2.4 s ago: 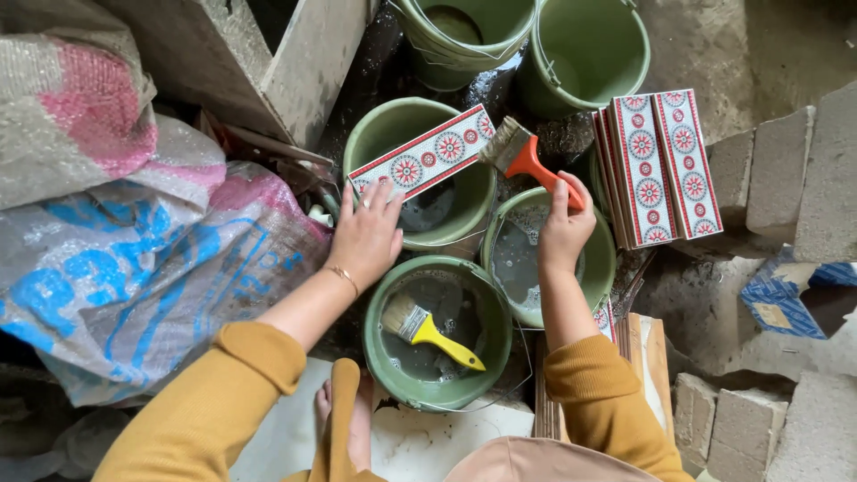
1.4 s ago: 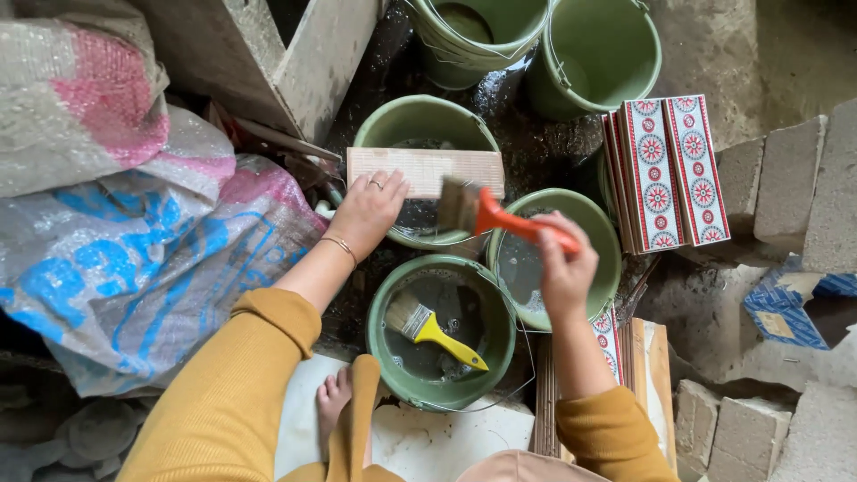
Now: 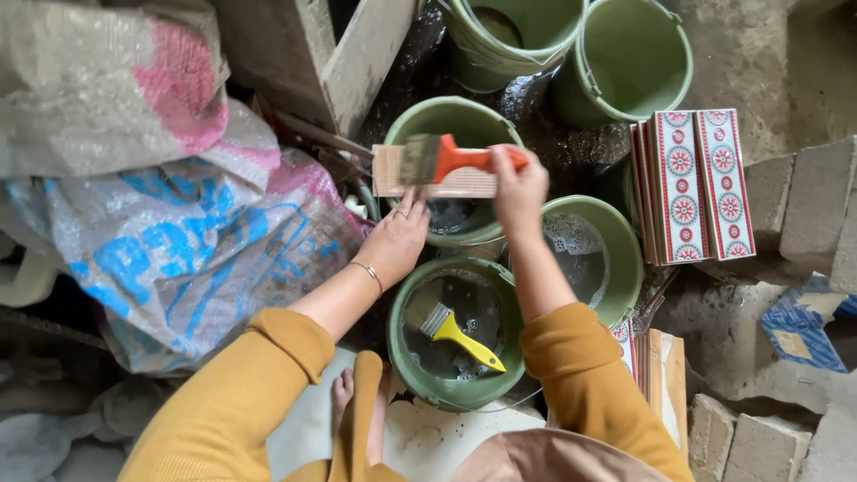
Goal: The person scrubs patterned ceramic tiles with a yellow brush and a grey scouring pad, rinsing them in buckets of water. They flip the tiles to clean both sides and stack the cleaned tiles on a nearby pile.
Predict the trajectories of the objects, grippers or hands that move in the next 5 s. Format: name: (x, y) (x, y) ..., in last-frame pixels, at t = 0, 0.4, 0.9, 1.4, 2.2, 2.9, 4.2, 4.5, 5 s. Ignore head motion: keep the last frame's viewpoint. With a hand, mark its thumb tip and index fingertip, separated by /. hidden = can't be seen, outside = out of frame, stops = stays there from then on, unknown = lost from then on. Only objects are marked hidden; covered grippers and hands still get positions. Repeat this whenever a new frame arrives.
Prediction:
orange-handled brush: (450, 159) (441, 170) (452, 186) (481, 169) (514, 180) (443, 210) (447, 139) (452, 168) (502, 189)
right hand: (493, 151)/(496, 147) (486, 164)/(485, 159) (488, 182)/(490, 178) (514, 161)/(517, 158) (547, 164)/(549, 164) (467, 233)/(462, 220) (485, 135)/(482, 125) (493, 161)/(495, 156) (536, 189)/(536, 180)

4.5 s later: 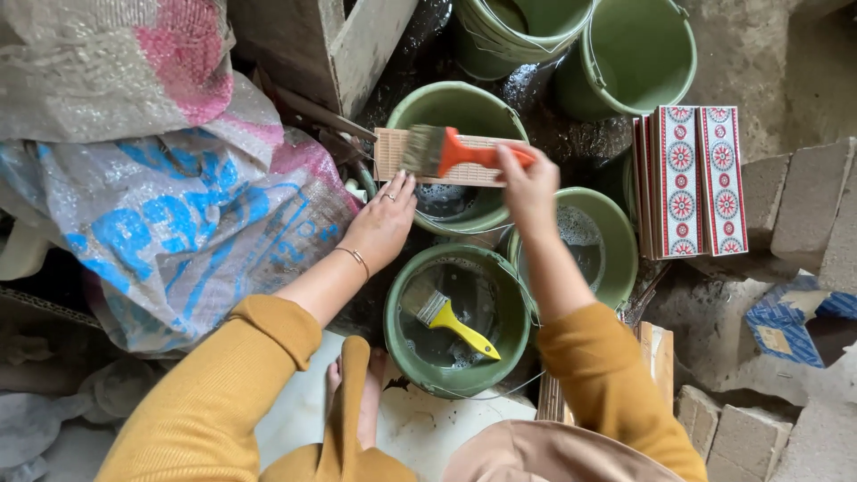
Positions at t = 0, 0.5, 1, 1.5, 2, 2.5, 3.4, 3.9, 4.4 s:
red and white patterned tile: (450, 158) (451, 159) (450, 160) (454, 159) (458, 164) (472, 157) (478, 151) (459, 179) (471, 181)
orange-handled brush: (455, 153) (505, 176) (534, 176) (538, 167) (588, 163) (594, 191) (513, 217) (544, 190) (455, 180)
left hand: (407, 214)/(414, 197) (405, 223)/(412, 197) (406, 222)/(413, 197) (428, 181)/(435, 135) (429, 183)/(430, 142) (437, 175)/(424, 146) (450, 157)/(456, 153) (436, 204)/(464, 181) (434, 150)/(429, 104)
right hand: (497, 147)/(499, 143) (539, 177)/(540, 168) (565, 176)/(565, 171) (565, 181)/(565, 169) (640, 182)/(633, 178) (646, 212)/(634, 208) (536, 256)/(539, 240) (580, 209)/(578, 202) (490, 182)/(490, 175)

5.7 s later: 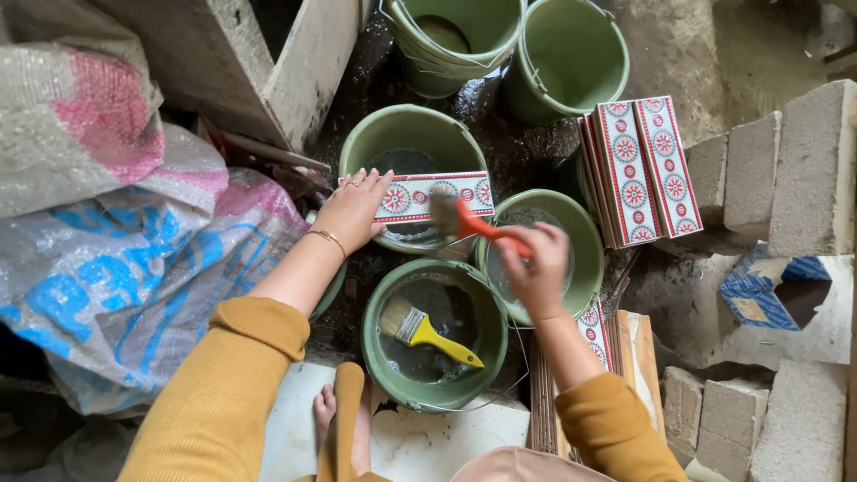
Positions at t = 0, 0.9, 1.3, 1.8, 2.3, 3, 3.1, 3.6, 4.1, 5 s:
red and white patterned tile: (416, 197) (424, 199) (426, 198) (427, 196) (426, 195) (420, 191) (421, 193) (415, 194) (422, 185) (394, 180)
orange-handled brush: (470, 224) (506, 180) (532, 184) (528, 218) (529, 227) (422, 179) (402, 192) (529, 206) (425, 233) (429, 219)
left hand: (381, 230)/(388, 174) (378, 216)/(402, 176) (377, 209)/(396, 174) (375, 221)/(396, 170) (376, 220)/(393, 163) (376, 160)/(364, 133) (382, 165)/(372, 139) (386, 228)/(392, 175) (379, 222)/(387, 154) (376, 176)/(380, 164)
right hand: (498, 240)/(500, 233) (553, 181)/(551, 178) (584, 187)/(580, 184) (571, 232)/(568, 229) (575, 235)/(574, 228) (463, 173)/(461, 168) (436, 187)/(434, 178) (561, 209)/(562, 205) (455, 254)/(449, 248) (470, 223)/(473, 210)

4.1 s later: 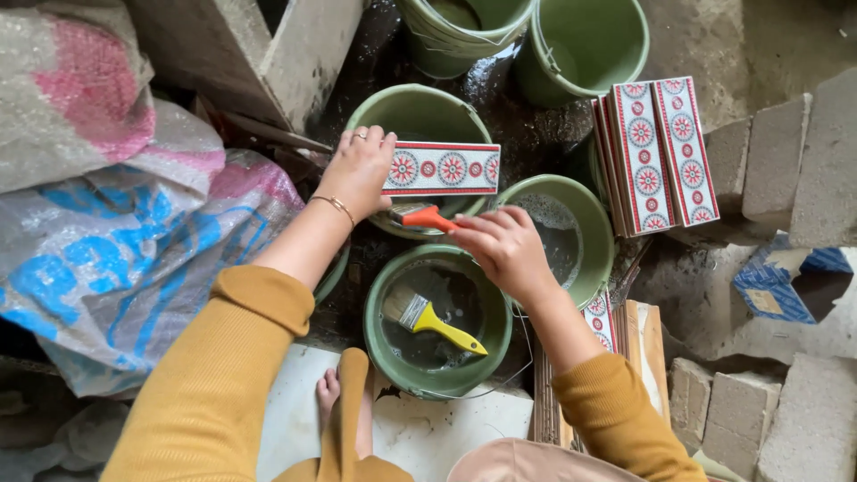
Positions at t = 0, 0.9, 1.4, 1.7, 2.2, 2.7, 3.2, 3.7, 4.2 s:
red and white patterned tile: (427, 169) (398, 164) (407, 170) (391, 181) (405, 171) (464, 287) (437, 303) (459, 306) (446, 309)
orange-handled brush: (428, 218) (433, 205) (429, 197) (472, 183) (450, 182) stops
yellow-handled brush: (430, 320) (430, 320) (430, 320) (430, 320) (430, 320) (430, 319) (472, 325) (486, 322) (522, 326)
left hand: (383, 207)/(391, 137) (379, 160)/(384, 147) (365, 170)/(378, 159) (357, 174)/(367, 164) (371, 166)/(383, 152) (455, 247)/(455, 261) (445, 281)/(452, 256) (465, 280)/(462, 267) (443, 276)/(460, 278)
right hand: (459, 241)/(452, 234) (475, 208)/(478, 195) (473, 212)/(480, 204) (495, 186)/(501, 178) (491, 242)/(502, 215) (445, 351)/(445, 321) (502, 351)/(497, 325) (515, 330)/(505, 317) (579, 342)/(558, 333)

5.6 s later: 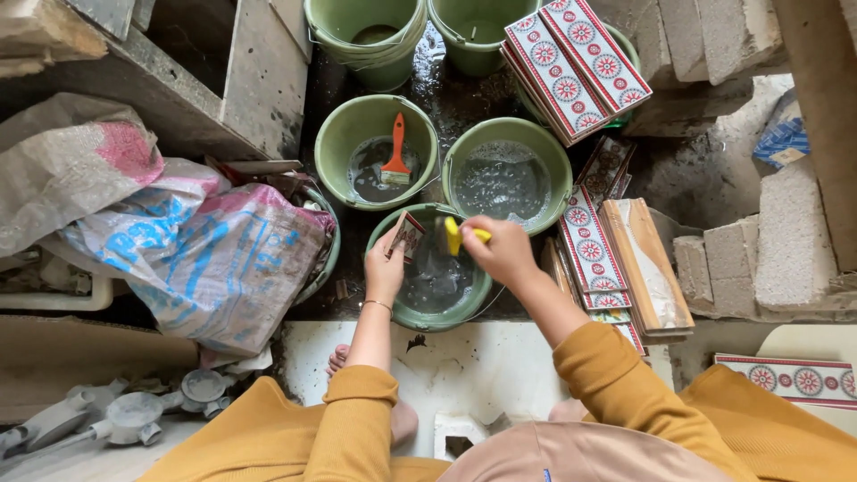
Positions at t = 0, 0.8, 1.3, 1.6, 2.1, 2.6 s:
red and white patterned tile: (406, 238) (399, 229) (401, 243) (412, 258) (421, 256) (407, 256)
yellow-handled brush: (453, 236) (456, 245) (460, 251) (457, 272) (458, 240) (437, 254)
left hand: (408, 239)/(404, 222) (368, 207)/(370, 210) (366, 219)/(370, 223) (400, 253)/(393, 242) (400, 244)/(415, 221) (394, 234)/(394, 225)
right hand: (462, 233)/(460, 228) (478, 232)/(467, 234) (477, 242)/(471, 243) (457, 274)/(460, 270) (471, 235)/(464, 231) (454, 246)/(448, 241)

